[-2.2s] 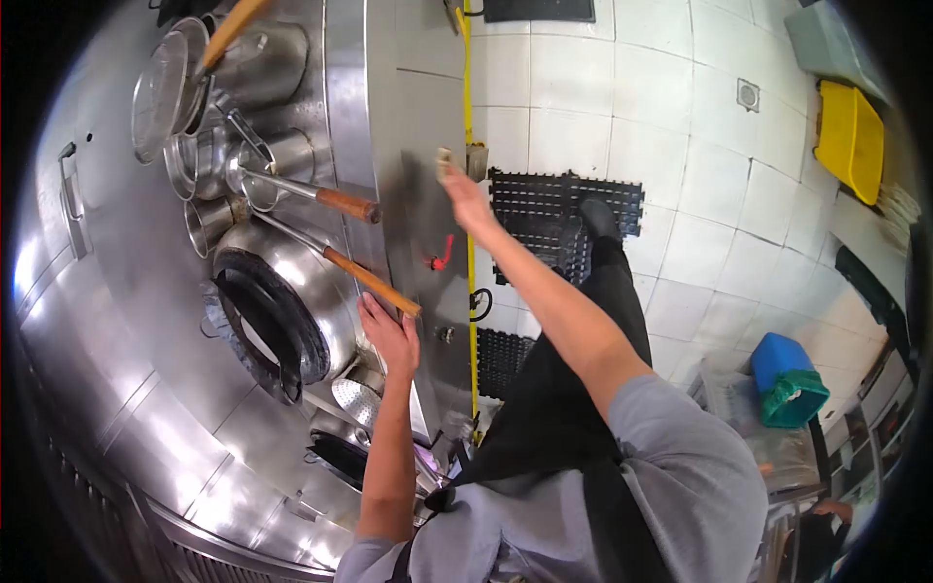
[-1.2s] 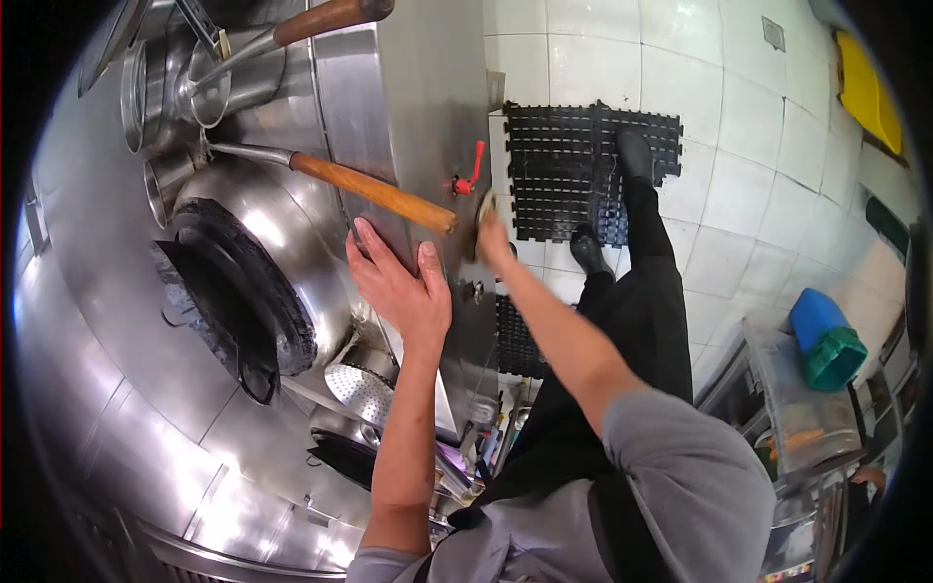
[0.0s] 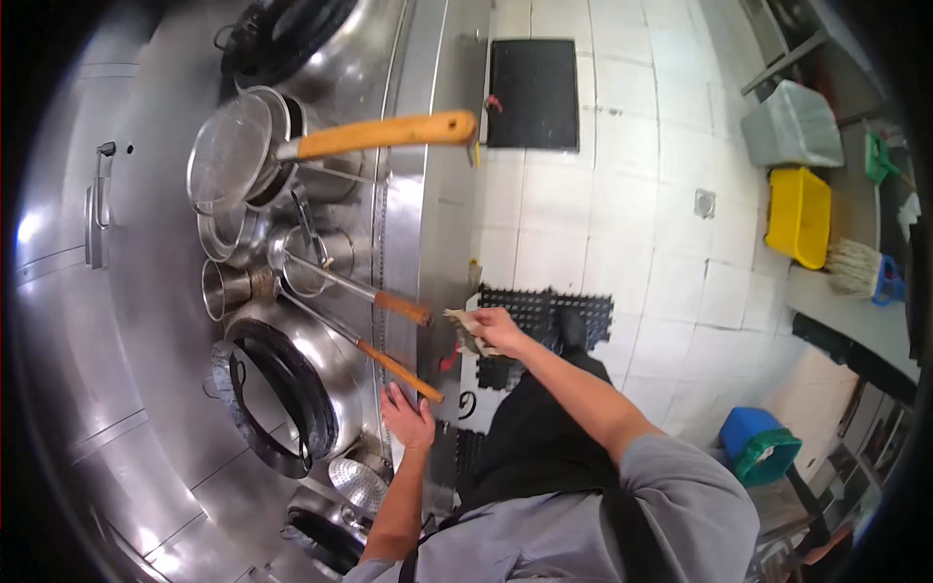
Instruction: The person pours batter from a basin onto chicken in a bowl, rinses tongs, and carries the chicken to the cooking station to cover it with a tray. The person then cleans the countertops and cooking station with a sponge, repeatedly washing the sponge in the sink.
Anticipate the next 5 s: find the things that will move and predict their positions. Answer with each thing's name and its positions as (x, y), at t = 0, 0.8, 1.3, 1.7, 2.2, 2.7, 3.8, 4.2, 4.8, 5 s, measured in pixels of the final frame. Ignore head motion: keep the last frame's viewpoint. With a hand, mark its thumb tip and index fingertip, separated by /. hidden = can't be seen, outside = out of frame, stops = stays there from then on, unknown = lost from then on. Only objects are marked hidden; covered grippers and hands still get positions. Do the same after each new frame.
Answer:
green scouring sponge with beige cloth: (468, 332) (690, 158) outside outside outside outside outside outside outside outside
left hand: (425, 401)/(391, 385) (441, 123)/(449, 104) outside outside outside outside outside stops
right hand: (471, 329)/(465, 316) (702, 153)/(694, 146) outside outside outside outside outside outside outside outside

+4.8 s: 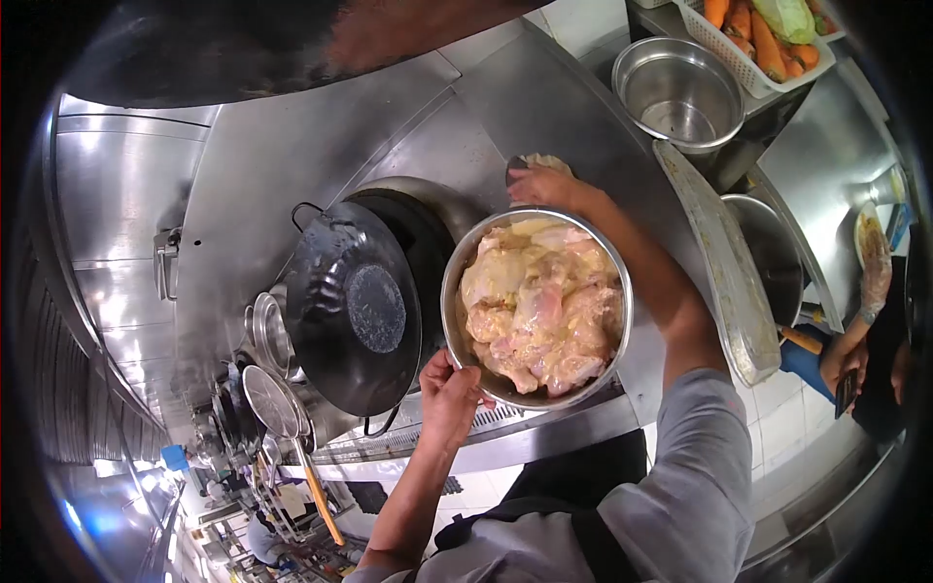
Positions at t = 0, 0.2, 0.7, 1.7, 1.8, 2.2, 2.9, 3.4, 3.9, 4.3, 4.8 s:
green scouring sponge with beige cloth: (535, 169) (564, 187) (593, 309) (591, 390) (581, 418) (521, 492) outside outside outside hidden hidden
steel bowl of battered chicken: (536, 308) (543, 302) (609, 192) (610, 258) stops
left hand: (474, 367)/(471, 366) (474, 365)/(467, 368) (539, 253)/(526, 261) (464, 485)/(470, 477) (455, 484)/(462, 476) (460, 492)/(467, 484) (695, 554)/(697, 548) (772, 564)/(777, 553) unknown
right hand: (524, 200)/(510, 191) (574, 223)/(560, 200) (593, 338)/(582, 316) (605, 413)/(591, 395) (581, 441)/(566, 425) (548, 508)/(534, 493) outside unknown

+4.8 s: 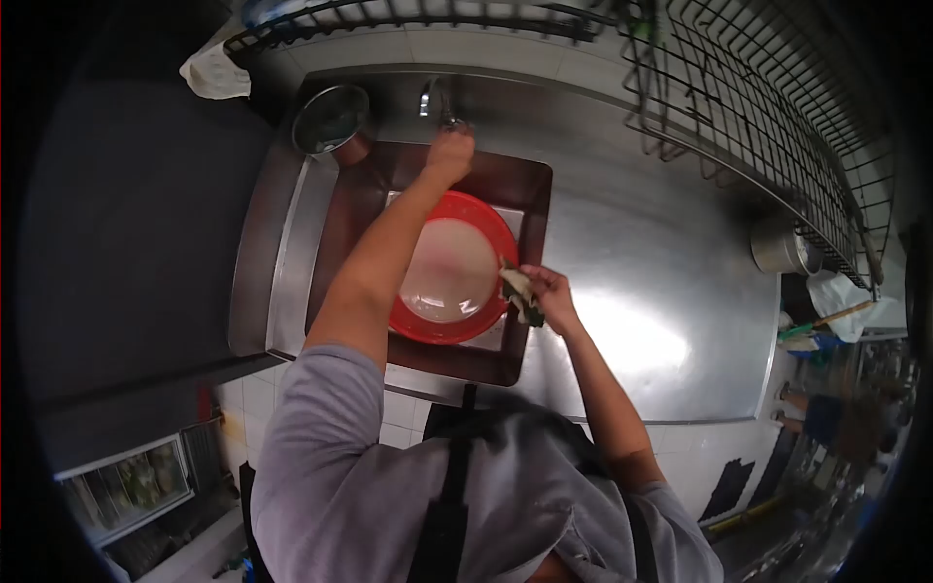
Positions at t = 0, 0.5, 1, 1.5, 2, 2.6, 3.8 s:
green scouring sponge with beige cloth: (520, 293) (414, 175) (412, 157) (409, 157) (434, 172) (418, 163) (423, 169)
left hand: (462, 159)/(466, 149) (407, 167)/(419, 167) (409, 138)/(426, 143) (403, 136)/(419, 140) (416, 129)/(424, 135) (383, 116)/(400, 138) (408, 142)/(410, 143)
right hand: (530, 281)/(520, 271) (412, 161)/(425, 161) (413, 172)/(419, 153) (408, 184)/(412, 163) (423, 187)/(430, 173) (414, 174)/(424, 160) (428, 180)/(431, 154)

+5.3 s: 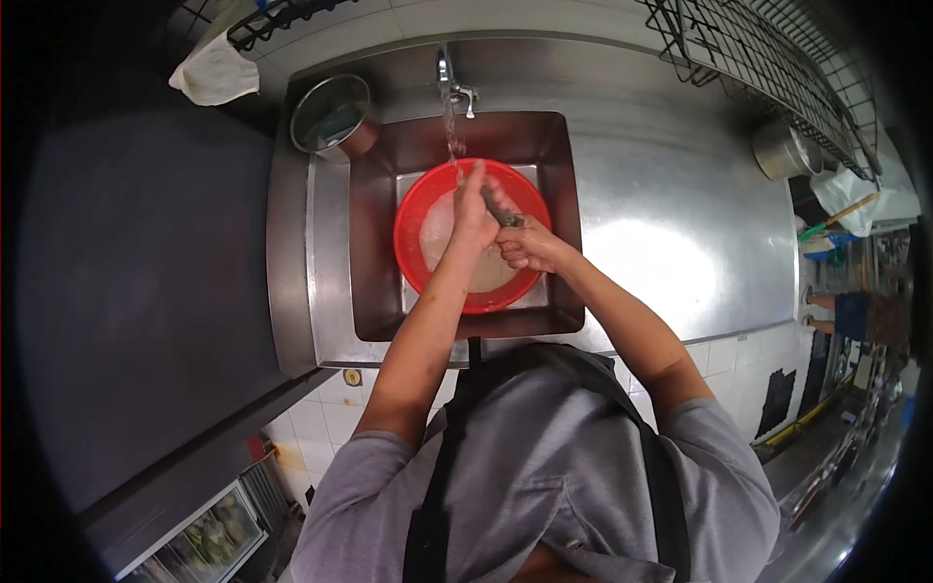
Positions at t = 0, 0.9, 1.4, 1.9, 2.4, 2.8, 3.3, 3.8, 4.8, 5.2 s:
green scouring sponge with beige cloth: (503, 214) (717, 385) (720, 419) (724, 459) (714, 526) (672, 573) (750, 531) (760, 525) (823, 449) (824, 470)
chrome faucet handle: (469, 102) (486, 92) (663, 191) hidden hidden hidden hidden hidden hidden hidden
left hand: (479, 160)/(494, 177) (478, 80)/(469, 79) (718, 279)/(714, 261) (775, 358)/(772, 351) (792, 402)/(793, 400) (760, 367)/(757, 363) (781, 407)/(777, 403) (802, 395)/(798, 391) (814, 371)/(812, 368) (839, 375)/(837, 372)
right hand: (497, 232)/(497, 239) (729, 388)/(724, 384) (730, 418)/(727, 415) (731, 464)/(724, 460) (711, 539)/(710, 533) (677, 566)/(670, 573) (751, 522)/(752, 530) (760, 518)/(764, 523) (822, 454)/(823, 454) (823, 467)/(822, 471)

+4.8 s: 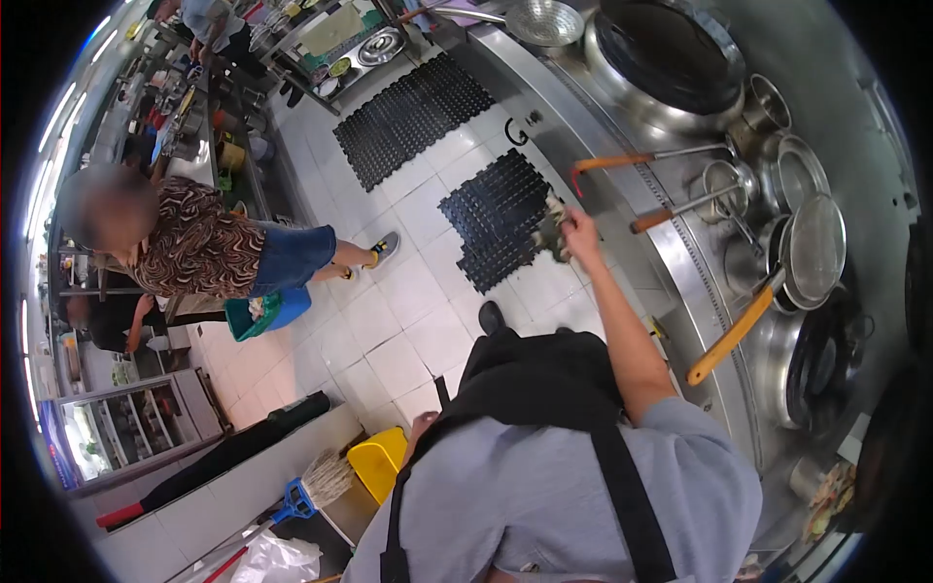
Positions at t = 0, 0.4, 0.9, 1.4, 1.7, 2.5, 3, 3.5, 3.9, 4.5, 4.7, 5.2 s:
green scouring sponge with beige cloth: (554, 229) (596, 126) (523, 68) (485, 39) (487, 76) (505, 9) outside (536, 0) outside outside outside outside
left hand: (439, 413)/(438, 411) (387, 322)/(389, 318) (406, 314)/(407, 315) (406, 269)/(406, 273) (403, 256)/(404, 259) (365, 195)/(366, 196) (373, 156)/(372, 160) (390, 163)/(388, 167) (376, 136)/(374, 141) (377, 143)/(375, 150) (373, 130)/(372, 139) (380, 149)/(380, 156)
right hand: (567, 219)/(563, 203) (590, 146)/(596, 128) (508, 93)/(507, 60) (488, 50)/(477, 34) (486, 63)/(476, 58) (478, 13)/(495, 7) outside outside outside outside outside outside

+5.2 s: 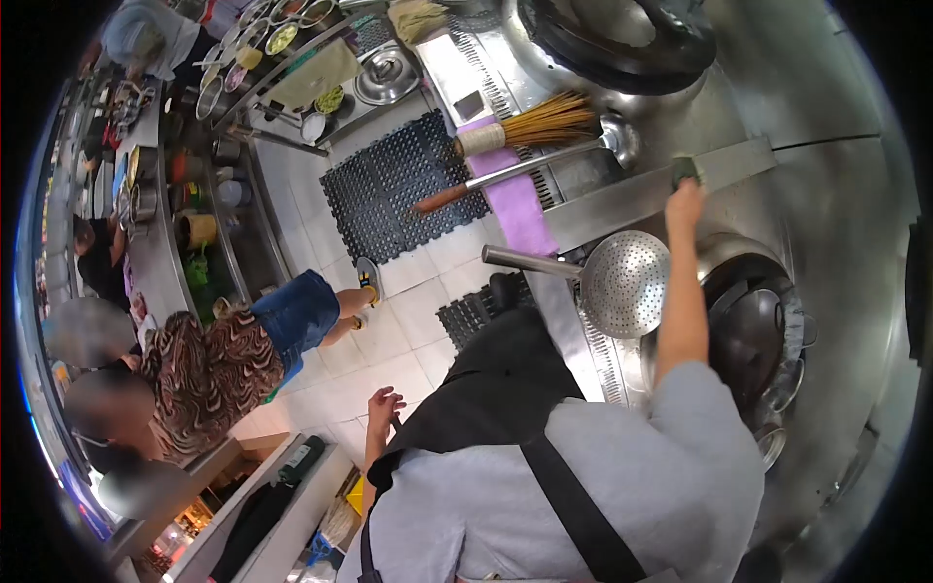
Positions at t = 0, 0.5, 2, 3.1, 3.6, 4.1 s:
green scouring sponge with beige cloth: (685, 173) (592, 197) hidden outside outside outside
left hand: (394, 395)/(393, 387) (402, 442)/(401, 435) (482, 553)/(483, 549) (523, 561)/(523, 560) outside outside
right hand: (682, 185)/(682, 181) (583, 214)/(580, 200) (374, 446)/(373, 443) outside outside outside

